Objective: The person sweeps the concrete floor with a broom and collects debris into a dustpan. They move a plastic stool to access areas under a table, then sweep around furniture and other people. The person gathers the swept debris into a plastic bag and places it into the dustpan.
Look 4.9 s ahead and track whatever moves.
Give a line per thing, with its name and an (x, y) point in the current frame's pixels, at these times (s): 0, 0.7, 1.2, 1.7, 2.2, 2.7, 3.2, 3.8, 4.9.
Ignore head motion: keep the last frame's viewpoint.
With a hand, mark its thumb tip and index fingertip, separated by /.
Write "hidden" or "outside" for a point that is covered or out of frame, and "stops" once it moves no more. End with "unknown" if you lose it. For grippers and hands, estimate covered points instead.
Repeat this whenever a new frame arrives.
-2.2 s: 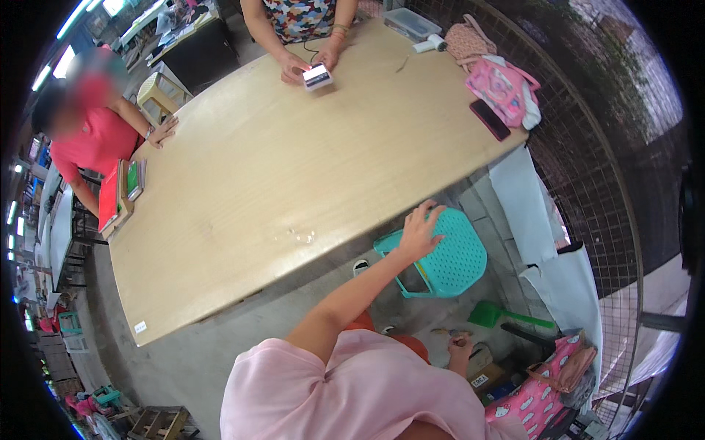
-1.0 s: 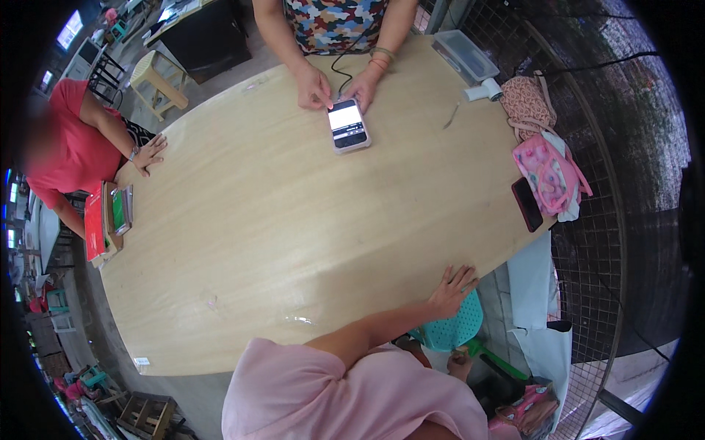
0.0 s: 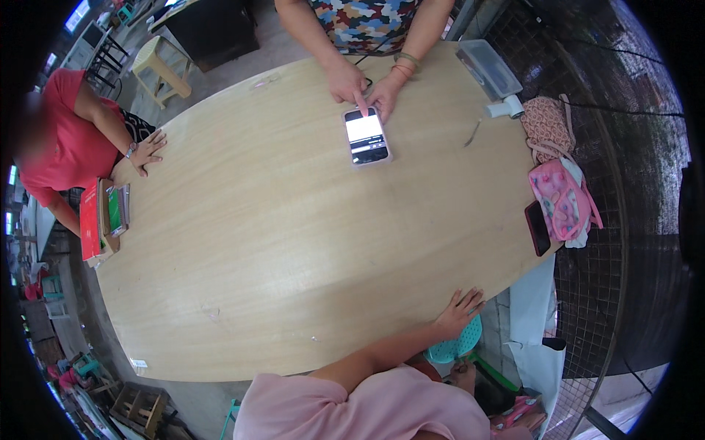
straw broom with yellow handle: hidden hidden (468, 395) (449, 423) (453, 412) (369, 428) (366, 434) (261, 418) (229, 400)
green long-handled dustpan: (483, 364) (483, 364) (483, 364) (483, 364) (479, 379) (470, 387) (420, 404) (356, 435) (263, 438)
left hand: (464, 325)/(485, 302) (461, 320)/(478, 302) (478, 353)/(504, 342) (501, 393)/(521, 384) (498, 394)/(504, 392) (490, 404)/(494, 406) (433, 432)/(433, 435) outside outside
right hand: (463, 361)/(464, 361) (467, 359)/(462, 357) (449, 401)/(446, 403) (425, 437)/(422, 433) (427, 425)/(426, 420) (358, 422)/(357, 418) (357, 424)/(352, 418) (255, 409)/(256, 407) (244, 400)/(245, 397)

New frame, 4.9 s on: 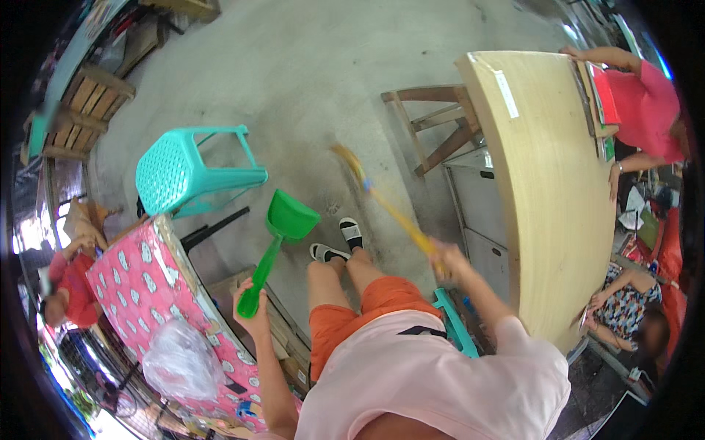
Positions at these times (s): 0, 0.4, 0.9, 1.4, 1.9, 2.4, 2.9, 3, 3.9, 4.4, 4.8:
straw broom with yellow handle: (376, 195) (376, 200) (395, 197) (360, 104) (341, 126) (406, 13) (452, 51) (454, 53) (447, 96) (443, 44) (411, 17)
green long-handled dustpan: (278, 239) (276, 156) (265, 122) (263, 122) (264, 110) (275, 77) (306, 39) (314, 32) outside (316, 1) (322, 15)
left hand: (262, 292)/(251, 285) (233, 192)/(222, 182) (230, 126)/(227, 113) (237, 108)/(235, 96) (231, 97)/(228, 87) (247, 54)/(242, 46) outside outside outside outside outside
right hand: (430, 252)/(425, 246) (368, 207)/(370, 209) (382, 241)/(386, 240) (365, 157)/(367, 159) (360, 146)/(359, 149) (385, 30)/(384, 34) (414, 50)/(417, 54) (407, 50)/(411, 54) (406, 83)/(412, 90) (397, 50)/(403, 54) (389, 32)/(394, 33)

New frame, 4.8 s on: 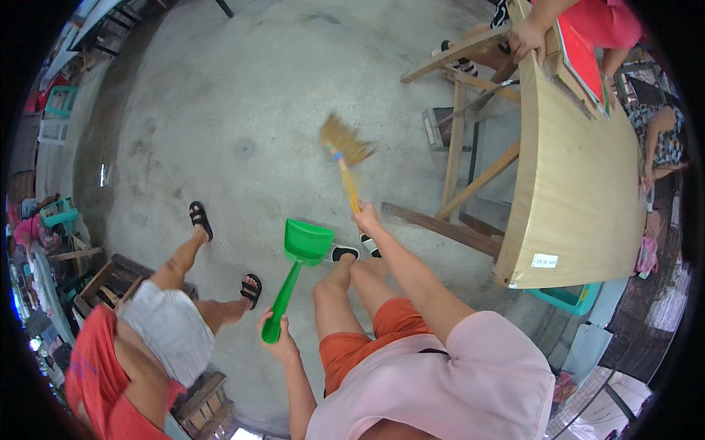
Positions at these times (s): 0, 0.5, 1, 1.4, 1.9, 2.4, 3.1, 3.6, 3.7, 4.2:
straw broom with yellow handle: (343, 166) (418, 182) (378, 208) (326, 254) (483, 306) (446, 259) (347, 300) (294, 257) (270, 276) (351, 187)
green long-handled dustpan: (297, 264) (293, 282) (298, 331) (313, 354) (340, 361) (370, 375) (344, 373) (299, 354) (294, 360) (270, 347)
left hand: (284, 319)/(272, 315) (295, 344)/(281, 343) (302, 379)/(291, 378) (313, 389)/(302, 389) (330, 398)/(319, 399) (366, 418)/(357, 421) (345, 393)/(335, 396) (311, 376)/(302, 378) (308, 378)/(298, 380) (290, 375)/(282, 379)
right hand: (359, 215)/(359, 205) (410, 213)/(408, 214) (412, 276)/(409, 264) (365, 288)/(362, 283) (477, 331)/(477, 329) (431, 292)/(435, 284) (404, 329)/(397, 312) (320, 281)/(320, 276) (311, 298)/(308, 289) (357, 201)/(357, 203)

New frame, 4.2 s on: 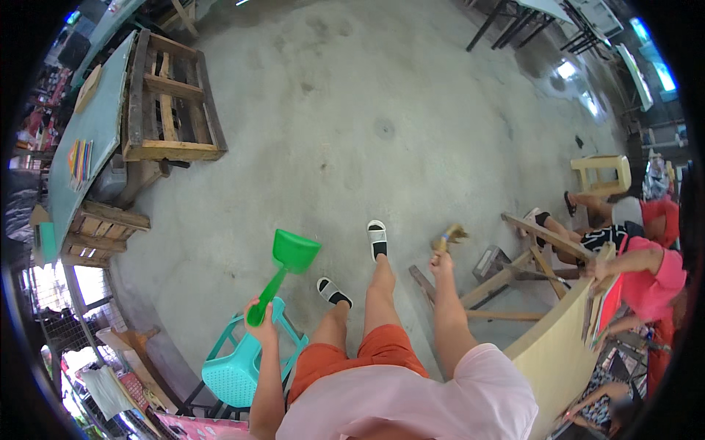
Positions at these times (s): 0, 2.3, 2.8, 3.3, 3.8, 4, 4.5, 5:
straw broom with yellow handle: (445, 241) (353, 255) (321, 303) (312, 291) (238, 218) (197, 251) (160, 352) (188, 353)
green long-handled dustpan: (284, 269) (391, 398) (366, 391) (341, 373) (290, 349) (280, 350) (259, 366) (240, 367)
left hand: (272, 305)/(260, 301) (427, 414)/(430, 420) (421, 417)/(424, 424) (381, 405)/(382, 414) (319, 384)/(316, 393) (301, 371)/(297, 378) (271, 375)/(269, 379) (242, 365)/(240, 370)
right hand: (438, 252)/(437, 253) (400, 220)/(393, 221) (347, 282)/(349, 282) (350, 241)/(346, 241) (261, 210)/(264, 210) (231, 226)/(234, 226) (165, 329)/(168, 329) (186, 338)/(189, 337)

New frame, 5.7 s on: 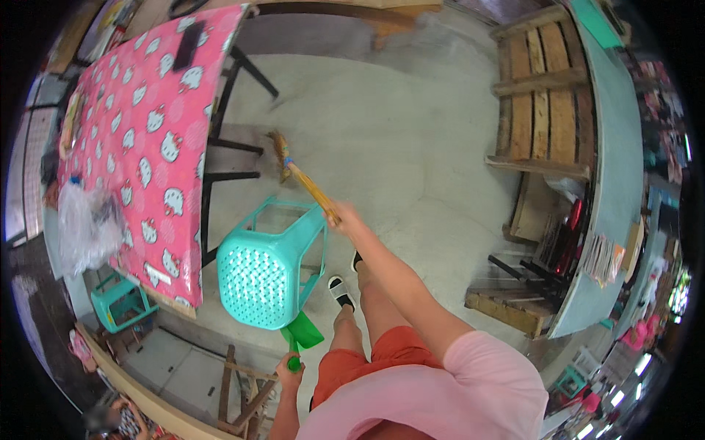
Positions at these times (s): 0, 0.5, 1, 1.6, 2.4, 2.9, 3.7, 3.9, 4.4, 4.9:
straw broom with yellow handle: (296, 172) (450, 237) (418, 321) (440, 375) (415, 393) (433, 423) (453, 420) (456, 420) (460, 422) (463, 418)
green long-handled dustpan: (296, 335) (302, 344) (311, 355) (378, 383) (451, 394) (466, 407) (486, 397) (489, 393) stops
left hand: (301, 365)/(297, 358) (289, 362)/(287, 355) (294, 372)/(296, 367) (350, 395)/(355, 393) (438, 395)/(446, 394) (464, 405)/(470, 404) (484, 397)/(490, 396) (486, 393)/(492, 392) stops
right hand: (329, 204)/(327, 204) (447, 277)/(443, 275) (388, 363)/(392, 355) (422, 385)/(420, 383) (403, 397)/(402, 397) (408, 433)/(406, 429) (439, 429)/(440, 427) (441, 430)/(442, 428) (447, 431)/(449, 429) (448, 429)/(449, 427)

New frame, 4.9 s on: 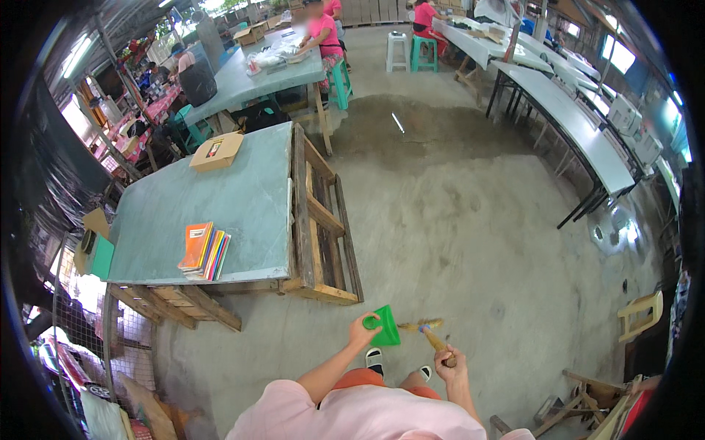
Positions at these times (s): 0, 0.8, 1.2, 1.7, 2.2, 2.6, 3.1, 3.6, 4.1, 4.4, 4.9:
straw broom with yellow handle: (428, 334) (504, 329) (526, 269) (504, 256) (483, 322) (519, 297) (527, 334) (497, 341) (503, 410) (466, 359) (485, 358)
green long-handled dustpan: (380, 327) (426, 321) (440, 310) (438, 304) (445, 298) (462, 298) (471, 307) (477, 318) (471, 329) (464, 328) (459, 327)
left hand: (380, 329)/(377, 320) (417, 323)/(415, 315) (423, 319)/(420, 312) (420, 317)/(415, 312) (431, 309)/(429, 302) (449, 309)/(450, 302) (455, 317)/(457, 311) (460, 323)/(463, 316) (451, 329)/(457, 323) stops
right hand: (450, 346)/(445, 348) (477, 389)/(480, 385) (517, 312)/(522, 309) (493, 282)/(495, 282) (502, 367)/(501, 356) (509, 341)/(513, 337) (506, 392)/(513, 387) (474, 379)/(479, 375) (473, 419)/(470, 420) (432, 374)/(437, 377) (439, 385)/(444, 385)

